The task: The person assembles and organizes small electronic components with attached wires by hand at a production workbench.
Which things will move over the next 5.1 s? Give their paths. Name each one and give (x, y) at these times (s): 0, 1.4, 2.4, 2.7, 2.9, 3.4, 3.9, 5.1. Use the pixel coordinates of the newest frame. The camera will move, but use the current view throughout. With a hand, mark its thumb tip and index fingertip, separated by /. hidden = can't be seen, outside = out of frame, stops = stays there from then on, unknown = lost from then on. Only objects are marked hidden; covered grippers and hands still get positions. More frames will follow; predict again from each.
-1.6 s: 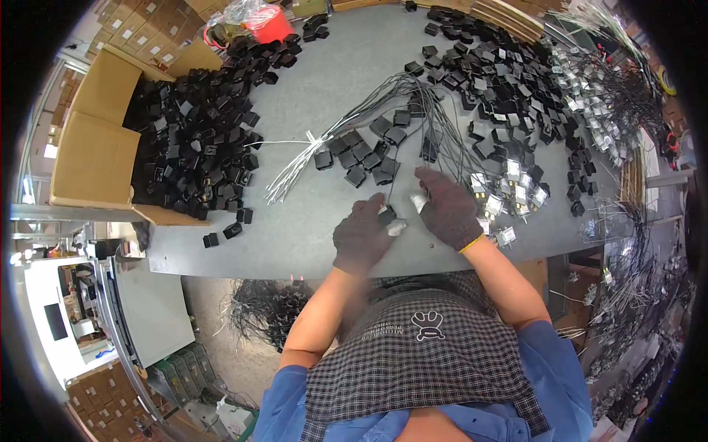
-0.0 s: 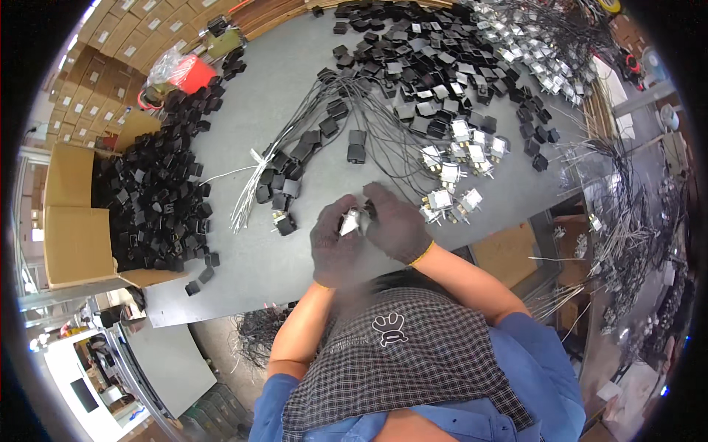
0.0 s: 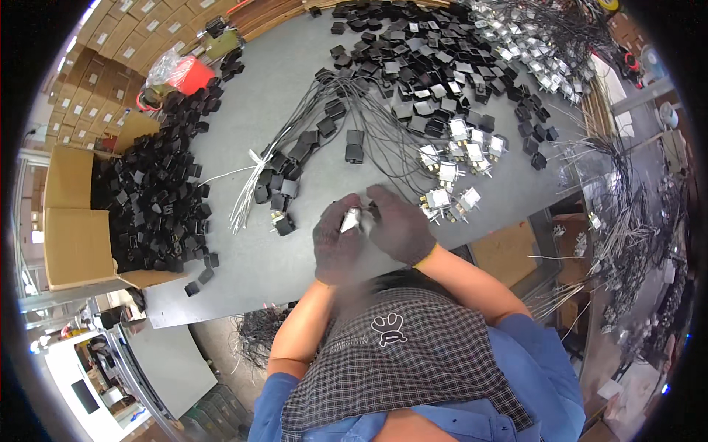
wired metal switch: hidden (306, 237) (343, 245) (339, 243) (299, 228) (287, 227) (299, 235) (299, 235)
black plastic cover: (372, 211) (372, 234) (351, 250) (345, 249) (306, 235) (290, 232) (302, 240) (302, 240)
wired metal switch: hidden hidden hidden hidden hidden (441, 197) (441, 197) (401, 186)
black plastic cover: hidden (329, 218) (329, 218) (329, 218) (329, 218) (343, 212) hidden hidden
left hand: (355, 221)/(349, 195) (310, 240)/(311, 228) (344, 258)/(346, 236) (336, 258)/(340, 235) (297, 237)/(301, 219) (276, 243)/(267, 218) (394, 199)/(385, 169) (375, 185)/(365, 191)
right hand: (369, 218)/(374, 188) (377, 217)/(363, 217) (340, 222)/(323, 231) (320, 223)/(308, 230) (345, 222)/(337, 225) (351, 221)/(349, 196) (419, 239)/(415, 228) (464, 212)/(452, 202)

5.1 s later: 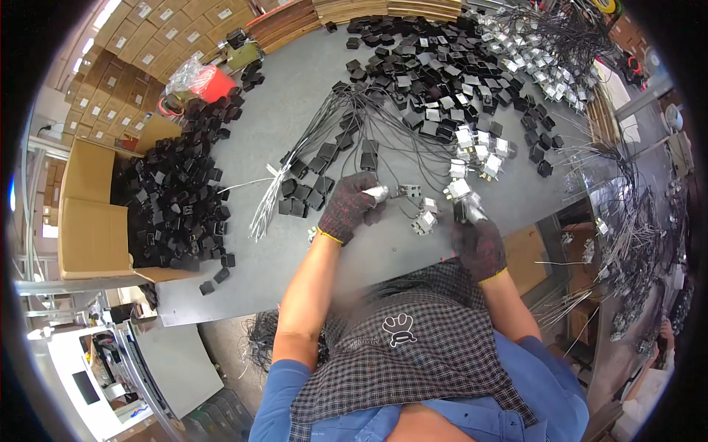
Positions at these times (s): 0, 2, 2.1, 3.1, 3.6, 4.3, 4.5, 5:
wired metal switch: (410, 192) (332, 263) (331, 264) (322, 270) (313, 268) (299, 242) stops
black plastic cover: hidden (350, 255) (350, 252) (327, 265) (315, 272) (301, 245) stops
wired metal switch: hidden (409, 192) (409, 192) (409, 192) (409, 192) (409, 192) (410, 189) (387, 226)
left hand: (386, 192)/(377, 198) (349, 266)/(348, 240) (347, 266)/(348, 241) (348, 278)/(346, 253) (335, 275)/(314, 247) (371, 249)/(366, 223) (394, 219)/(389, 202) (360, 219)/(357, 217)
right hand: (471, 217)/(459, 208) (378, 256)/(366, 237) (378, 252)/(366, 235) (344, 256)/(338, 251) (323, 252)/(322, 260) (427, 226)/(424, 200) (421, 228)/(417, 197) (445, 206)/(438, 180)

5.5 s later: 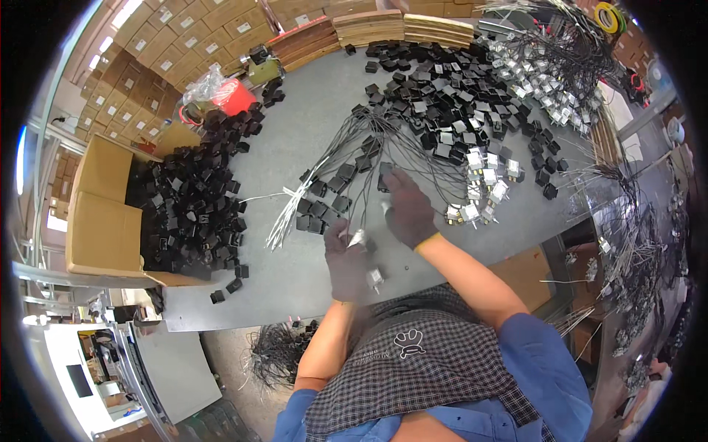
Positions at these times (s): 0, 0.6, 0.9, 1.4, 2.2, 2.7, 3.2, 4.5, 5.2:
wired metal switch: (375, 277) (376, 305) (382, 304) (341, 260) (361, 270) (373, 275) (373, 279) (363, 284) hidden
black plastic cover: (385, 183) (391, 201) (395, 198) (413, 239) (392, 266) (388, 275) (379, 282) (366, 287) hidden
left hand: (358, 234)/(348, 222) (381, 305)/(385, 290) (397, 309)/(394, 278) (350, 257)/(333, 238) (352, 266)/(358, 254) (376, 281)/(372, 261) (368, 288)/(373, 270) (336, 263)/(329, 246) (372, 223)/(375, 220)
right hand: (390, 200)/(389, 176) (392, 215)/(394, 192) (395, 211)/(397, 190) (438, 227)/(406, 221) (398, 270)/(381, 253) (386, 271)/(377, 259) (370, 271)/(364, 270) (355, 266)/(350, 269) (361, 244)/(359, 265)

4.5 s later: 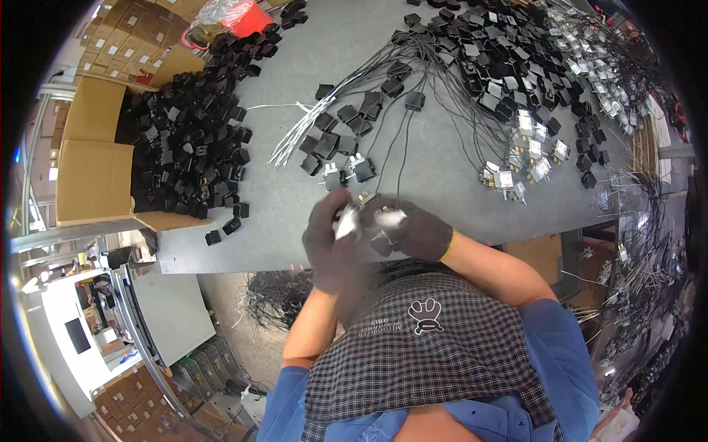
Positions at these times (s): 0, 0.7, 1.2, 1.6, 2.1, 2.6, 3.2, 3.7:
wired metal switch: (381, 240) hidden hidden hidden (374, 199) (374, 199) (374, 199) hidden
black plastic cover: (384, 244) hidden hidden hidden (376, 203) (376, 203) (376, 203) hidden
wired metal switch: hidden hidden hidden hidden (466, 181) (466, 181) (450, 195) (451, 197)
wired metal switch: hidden hidden hidden hidden (478, 199) (483, 200) (496, 205) (501, 201)
left hand: (353, 213)/(346, 191) (401, 170)/(404, 166) (402, 205)/(390, 175) (376, 222)/(387, 197) (454, 216)/(450, 179) (453, 197)/(449, 160) (443, 205)/(441, 181) (449, 220)/(451, 198)
right hand: (376, 219)/(368, 221) (387, 194)/(380, 218) (387, 200)/(371, 196) (465, 206)/(475, 182) (476, 193)/(495, 168) (479, 198)/(507, 168) (500, 195)/(514, 173) (494, 91)/(495, 77)

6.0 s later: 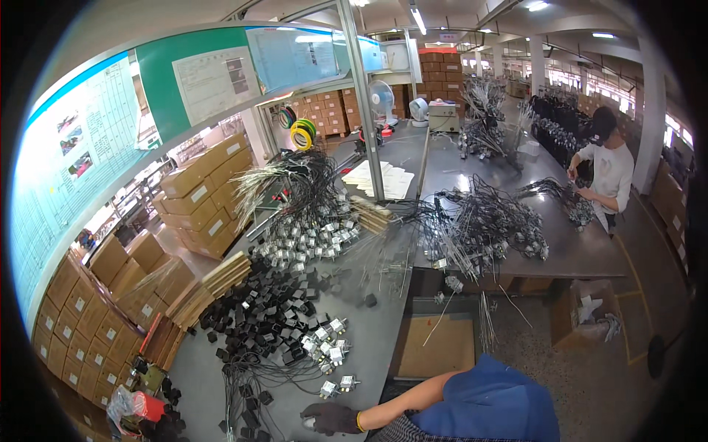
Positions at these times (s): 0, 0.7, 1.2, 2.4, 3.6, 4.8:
wired metal switch: hidden hidden outside outside (309, 440) hidden
right hand: (312, 425)/(302, 417) (313, 435)/(298, 427) (318, 435)/(302, 425) (311, 438)/(307, 438) (285, 422)/outside (322, 416)/(309, 412)

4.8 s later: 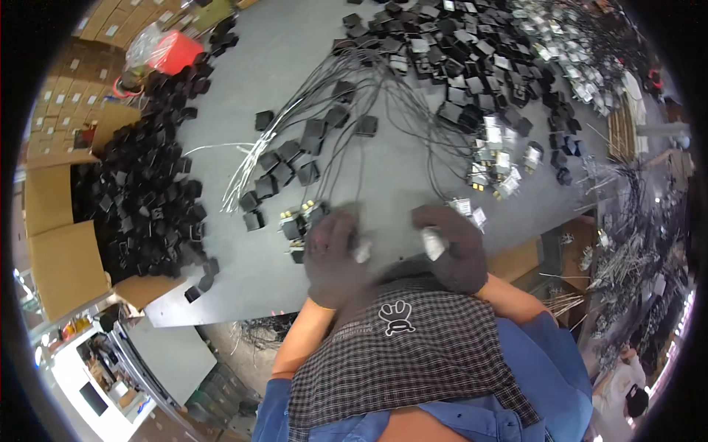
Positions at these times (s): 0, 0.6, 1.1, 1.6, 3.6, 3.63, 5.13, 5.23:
wired metal switch: (477, 218) (457, 224) (441, 229) (449, 227) (379, 253) (378, 253) (351, 252) (332, 244)
black plastic cover: (366, 126) (366, 126) (381, 157) (398, 195) (390, 254) (389, 253) (354, 254) (335, 246)
wired metal switch: (460, 207) (449, 206) (459, 199) (441, 210) stops
left hand: (370, 240)/(352, 216) (387, 220)/(383, 189) (382, 150)/(385, 125) (413, 204)/(404, 178) (377, 267)/(374, 234) (378, 266)/(373, 232) (360, 259)/(345, 230) (345, 251)/(328, 225)
right hand: (427, 236)/(420, 214) (438, 221)/(450, 189) (450, 210)/(459, 182) (462, 243)/(467, 222) (395, 250)/(383, 250) (397, 246)/(385, 247) (388, 243)/(384, 221) (425, 227)/(430, 202)

